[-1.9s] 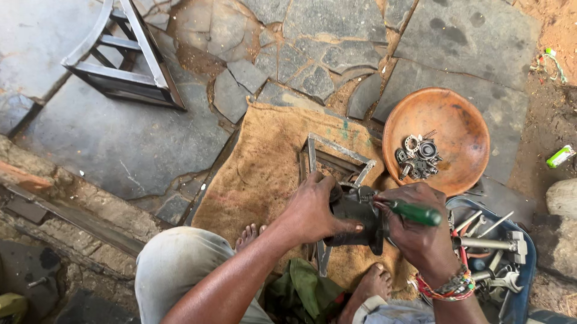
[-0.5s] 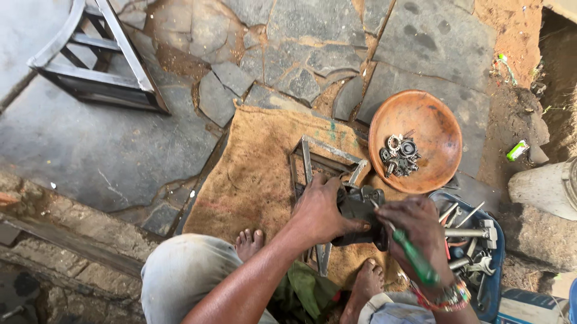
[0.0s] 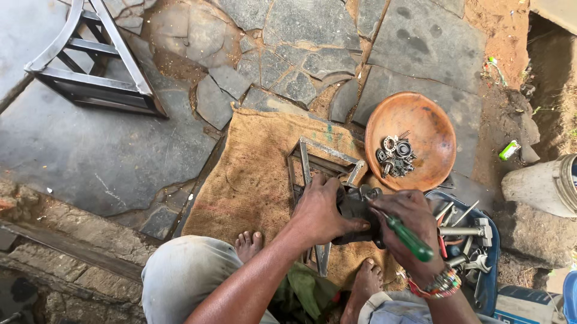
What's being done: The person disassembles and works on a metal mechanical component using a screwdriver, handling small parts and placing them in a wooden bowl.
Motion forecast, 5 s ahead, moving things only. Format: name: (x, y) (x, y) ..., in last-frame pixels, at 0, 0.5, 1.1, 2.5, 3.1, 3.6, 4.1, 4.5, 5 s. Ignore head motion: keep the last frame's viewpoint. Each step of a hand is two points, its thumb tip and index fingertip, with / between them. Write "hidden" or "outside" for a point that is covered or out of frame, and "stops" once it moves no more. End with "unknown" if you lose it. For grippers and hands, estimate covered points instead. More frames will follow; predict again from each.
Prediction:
green-handled screwdriver: (393, 222) (395, 183) (382, 190) (393, 191) (392, 193) (391, 201) (386, 200) (387, 197) (386, 191)
black rag: hidden hidden (299, 194) (318, 178) (318, 176) (320, 174) (321, 176) (319, 172) (318, 177)
left hand: (365, 230)/(338, 190) (364, 233)/(338, 189) (363, 225)/(350, 197) (368, 233)/(331, 194) (371, 232)/(323, 179) (367, 229)/(330, 191) (371, 233)/(333, 190) (370, 231)/(322, 174) (363, 234)/(324, 193)
right hand: (377, 211)/(371, 201) (374, 192)/(373, 187) (364, 202)/(366, 181) (441, 165)/(418, 188) (453, 174)/(427, 198) (455, 207)/(415, 214) (437, 218)/(404, 214) (451, 201)/(410, 214) (439, 162)/(415, 192)

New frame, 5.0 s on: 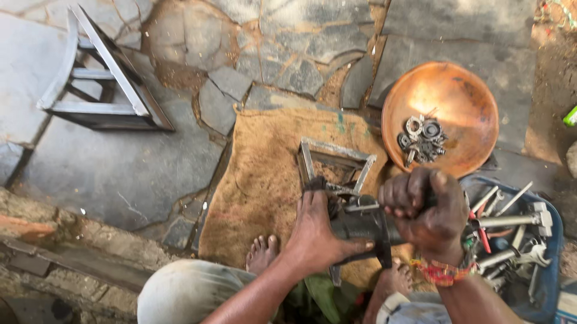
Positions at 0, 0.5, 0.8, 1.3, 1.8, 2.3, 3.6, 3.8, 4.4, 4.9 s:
green-handled screwdriver: (383, 205) (388, 191) (390, 200) (383, 212) (378, 219) (379, 216) (378, 178) (370, 183) (388, 225) (393, 224)
black metal pump housing: (361, 227) (361, 222) (362, 225) (357, 222) (356, 226) (355, 226) (356, 224) (358, 224) (348, 225) (351, 226)
black rag: (316, 185) (316, 182) (317, 185) (318, 181) (317, 184) (314, 185) (309, 182) (314, 184) (304, 218) (296, 214)
left hand: (367, 248)/(326, 201) (367, 243)/(325, 195) (368, 247)/(328, 199) (368, 242)/(327, 199) (370, 244)/(331, 200) (368, 244)/(330, 202) (364, 244)/(320, 188) (367, 243)/(319, 188) (334, 189)/(333, 184) (316, 174)/(313, 178)
right hand: (446, 169)/(420, 204) (452, 161)/(432, 162) (437, 171)/(425, 178) (427, 218)/(413, 214) (420, 233)/(405, 219) (421, 232)/(399, 217) (425, 140)/(401, 155) (412, 145)/(391, 159) (374, 230)/(388, 218) (377, 228)/(390, 221)

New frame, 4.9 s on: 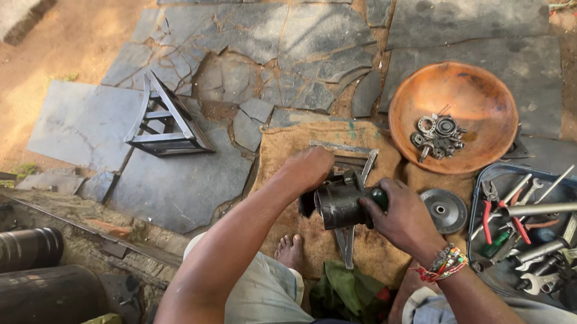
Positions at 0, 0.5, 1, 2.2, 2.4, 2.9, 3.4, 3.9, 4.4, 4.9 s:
green-handled screwdriver: (380, 198) (407, 188) (403, 198) (392, 179) (390, 178) (390, 182) (392, 178) (392, 183) (398, 177) (399, 183)
black metal pump housing: (343, 202) (359, 193) (360, 192) (357, 196) (356, 196) (353, 200) (354, 197) (351, 191) (345, 190) (341, 191)
black rag: (307, 203) (325, 168) (331, 189) (327, 212) (321, 208) (316, 213) (328, 177) (335, 235) (319, 226) (318, 223)
left hand: (320, 168)/(319, 172) (347, 208)/(340, 206) (352, 232)/(349, 228) (345, 171)/(347, 170) (333, 155)/(333, 157) (329, 179)/(332, 179) (333, 184)/(330, 184) (325, 199)/(325, 203) (316, 182)/(319, 189) (316, 173)/(321, 181)
right hand: (363, 201)/(379, 196) (427, 153)/(423, 160) (453, 159)/(434, 170) (379, 185)/(389, 172) (377, 186)/(386, 173) (376, 189)/(385, 176) (377, 188)/(385, 173) (378, 185)/(382, 187) (379, 179)/(384, 182) (380, 177)/(386, 186)

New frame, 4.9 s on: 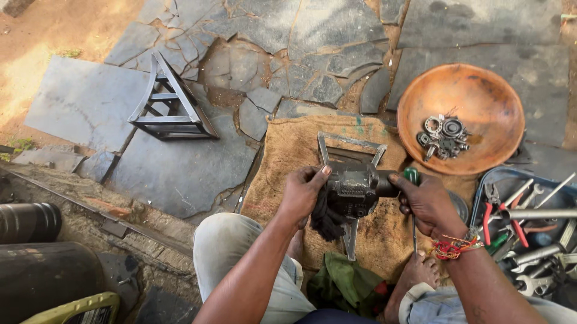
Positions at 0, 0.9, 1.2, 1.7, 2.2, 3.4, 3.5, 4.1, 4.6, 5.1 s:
green-handled screwdriver: (411, 183) (409, 179) (412, 180) (416, 178) (451, 195) (383, 189) (375, 198) (395, 208) (396, 214) (418, 207)
black metal pump housing: (353, 186) (362, 185) (359, 187) (354, 181) (350, 187) (350, 185) (348, 190) (350, 192) (347, 193) (342, 193)
black rag: (326, 218) (317, 181) (338, 167) (309, 202) (304, 224) (318, 206) (314, 214) (320, 215) (314, 215) (314, 215)
left hand: (327, 168)/(331, 176) (351, 201)/(355, 182) (330, 187)/(336, 169) (351, 206)/(358, 194) (301, 179)/(308, 174) (344, 178)/(340, 170) (346, 184)/(342, 169) (348, 183)/(340, 172) (345, 182)/(340, 170) (339, 184)/(337, 178)
right hand: (392, 176)/(397, 185) (390, 178)/(398, 189) (393, 178)/(400, 186) (397, 176)/(406, 179) (436, 170)/(433, 178) (368, 199)/(372, 187) (371, 197)/(375, 182) (383, 203)/(387, 195) (394, 214)/(399, 204) (407, 204)/(413, 197)

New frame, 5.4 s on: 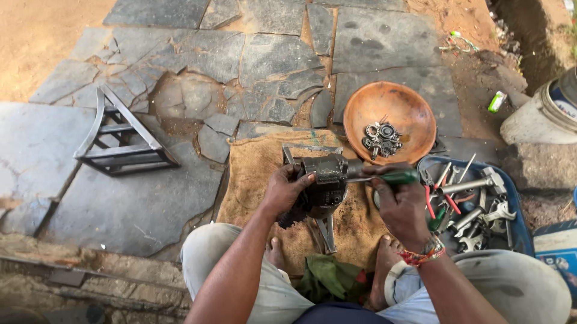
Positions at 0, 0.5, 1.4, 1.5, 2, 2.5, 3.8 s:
green-handled screwdriver: (379, 177) (374, 183) (386, 173) (389, 170) (380, 170) (371, 167) (359, 175)
black metal pump housing: (325, 178) (331, 177) (374, 168) (374, 168) (374, 168) (362, 172) (353, 172)
black rag: (294, 213) (295, 211) (305, 168) (303, 167) (293, 178) (301, 186) (303, 207)
left hand: (312, 178)/(305, 178) (305, 181)/(297, 173) (335, 183)/(336, 177) (329, 188)/(325, 184) (318, 208)/(319, 208) (313, 177)/(299, 169) (306, 191)/(303, 190)
right hand: (378, 181)/(384, 174) (365, 184)/(368, 175) (374, 176)/(375, 167) (379, 171)/(376, 163) (374, 171)/(377, 164) (365, 169)/(369, 162) (352, 182)/(351, 177)

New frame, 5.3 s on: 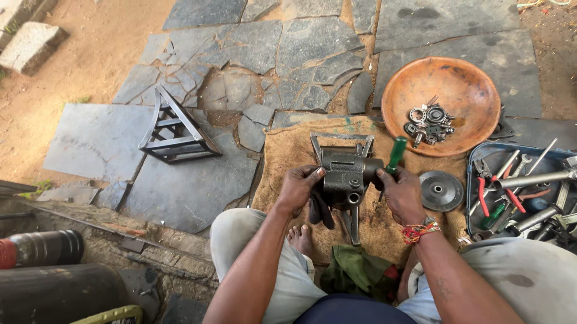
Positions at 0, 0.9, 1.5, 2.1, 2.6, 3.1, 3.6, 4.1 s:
green-handled screwdriver: (391, 167) (396, 159) (395, 160) (395, 160) (419, 151) (395, 135) (375, 132) (381, 138)
black metal pump housing: (344, 179) (347, 173) (346, 170) (345, 171) (345, 170) (345, 170) (355, 158) (367, 155)
black rag: (318, 208) (321, 205) (321, 204) (317, 210) (307, 178) (348, 226) (377, 204) (375, 195)
left hand: (325, 170)/(328, 171) (322, 157)/(325, 165) (321, 160)/(320, 167) (318, 165)/(320, 172) (299, 188)/(298, 182) (335, 182)/(332, 180) (380, 175)/(354, 161) (352, 180)/(349, 181)
right hand: (379, 171)/(380, 175) (387, 161)/(383, 169) (385, 163)/(380, 168) (384, 164)/(379, 167) (404, 161)/(396, 161) (387, 143)/(381, 148) (371, 139)/(366, 139) (380, 142)/(374, 136)

